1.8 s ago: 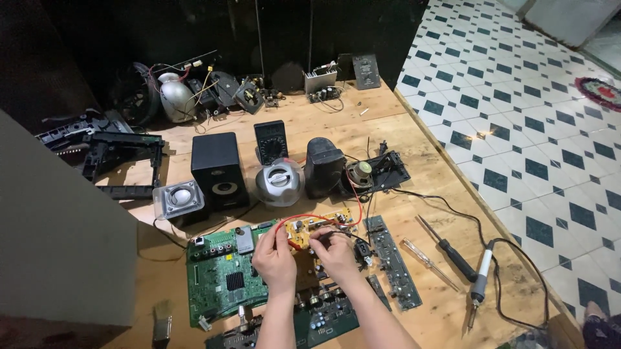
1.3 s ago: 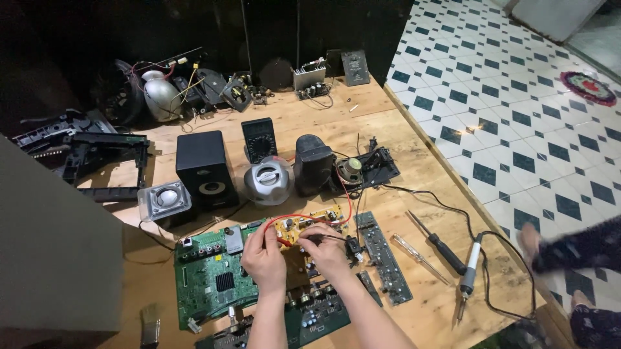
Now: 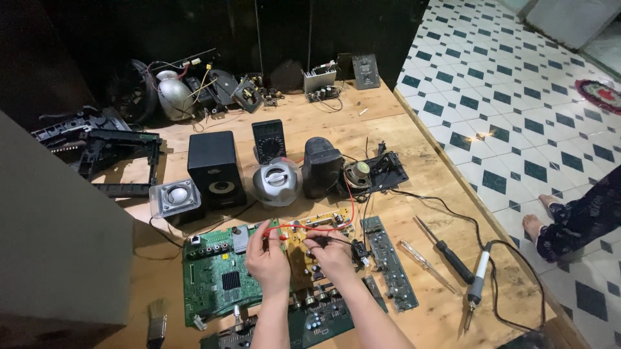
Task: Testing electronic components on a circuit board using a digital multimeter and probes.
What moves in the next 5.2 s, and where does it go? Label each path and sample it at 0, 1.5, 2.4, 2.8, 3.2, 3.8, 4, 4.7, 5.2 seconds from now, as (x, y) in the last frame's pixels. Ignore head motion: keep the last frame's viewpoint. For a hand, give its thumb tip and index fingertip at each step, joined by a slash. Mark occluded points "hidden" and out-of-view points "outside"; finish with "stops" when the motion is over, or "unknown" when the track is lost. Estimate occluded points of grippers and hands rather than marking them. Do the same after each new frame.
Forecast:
left hand: (272, 232)/(269, 223) (274, 230)/(273, 222) (277, 232)/(276, 223) (278, 231)/(277, 224) (281, 231)/(279, 223) stops

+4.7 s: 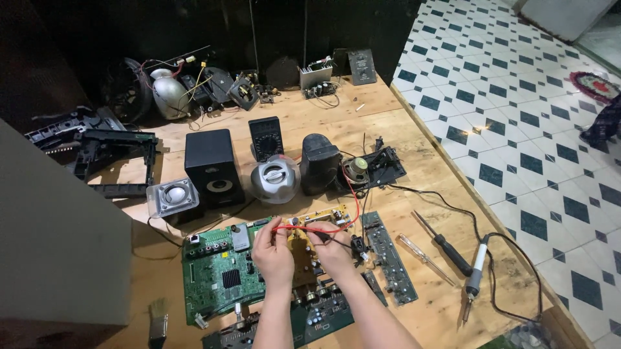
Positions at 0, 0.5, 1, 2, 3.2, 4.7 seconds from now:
red multimeter probe: (283, 227) (285, 228) (285, 227) (281, 228) (279, 231) (311, 231)
black multimeter probe: (321, 235) (319, 236) (320, 236) (316, 241) (309, 251) (366, 248)
left hand: (280, 228)/(279, 220) (282, 228)/(282, 219) (282, 228)/(281, 220) (275, 228)/(275, 220) (276, 228)/(276, 222) (305, 226)/(307, 219)
right hand: (310, 232)/(307, 228) (308, 235)/(303, 229) (307, 234)/(305, 231) (301, 239)/(298, 232) (295, 242)/(291, 241) (360, 254)/(357, 247)

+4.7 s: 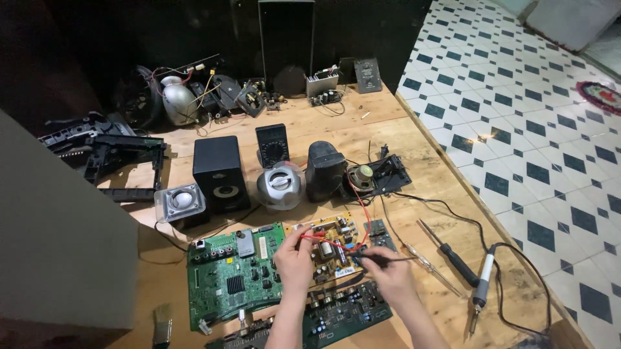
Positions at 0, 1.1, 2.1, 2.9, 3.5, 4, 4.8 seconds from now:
red multimeter probe: (314, 238) (320, 237) (323, 238) (330, 255) (333, 257) (326, 258) (315, 260)
black multimeter probe: (370, 257) (359, 248) (378, 245) (370, 251) (364, 253) (359, 258) (361, 261)
left hand: (309, 234)/(311, 227) (316, 237)/(317, 231) (313, 236)/(318, 228) (320, 239)/(326, 250) (327, 242)/(326, 258) (319, 240)/(320, 255) (301, 238)/(304, 256)
right hand: (363, 262)/(361, 255) (346, 243)/(343, 237) (369, 242)/(362, 245) (360, 248)/(358, 257) (355, 250)/(357, 259) (348, 255)/(349, 266) (348, 259)/(346, 265)

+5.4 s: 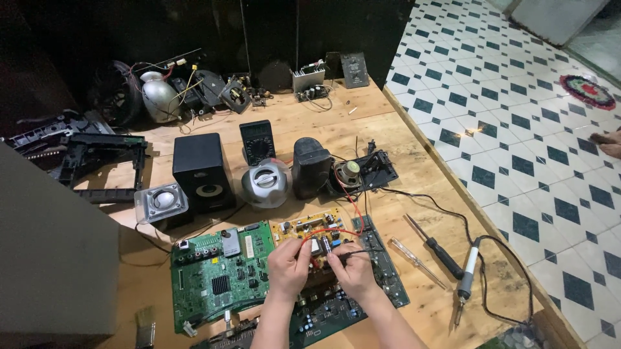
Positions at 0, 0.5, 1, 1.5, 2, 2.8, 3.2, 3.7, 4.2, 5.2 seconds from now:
red multimeter probe: (310, 260) (307, 255) (308, 255) (310, 256) (303, 254) (306, 254) (298, 252) stops
left hand: (309, 242)/(308, 256) (298, 239)/(306, 254) (299, 239)/(306, 257) (304, 239)/(303, 253) (295, 236)/(298, 249) (299, 237)/(298, 254) (287, 235)/(291, 247) (289, 236)/(292, 253) (290, 236)/(292, 254) (287, 235)/(293, 243)

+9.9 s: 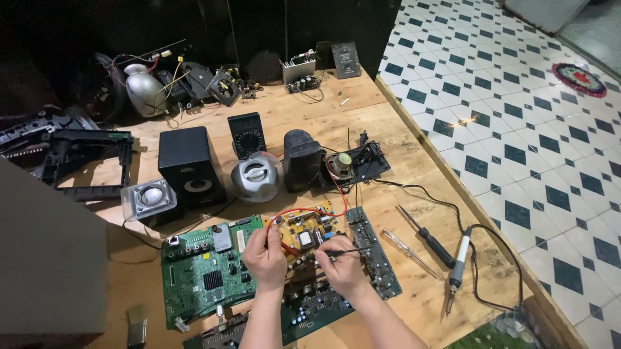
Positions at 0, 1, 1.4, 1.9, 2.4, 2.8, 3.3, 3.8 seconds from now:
red multimeter probe: (288, 248) (289, 254) (286, 252) (280, 252) (278, 252) (281, 254) (280, 256) (273, 238)
black multimeter probe: (333, 253) (327, 255) (327, 254) (325, 257) (322, 260) (321, 258) (320, 261) (321, 265)
right hand: (317, 250)/(318, 254) (312, 254)/(312, 255) (313, 253)/(312, 254) (310, 255)/(310, 259) (306, 258)/(307, 261) (305, 258)/(306, 261) (304, 260)/(304, 263) (303, 265)/(306, 266)

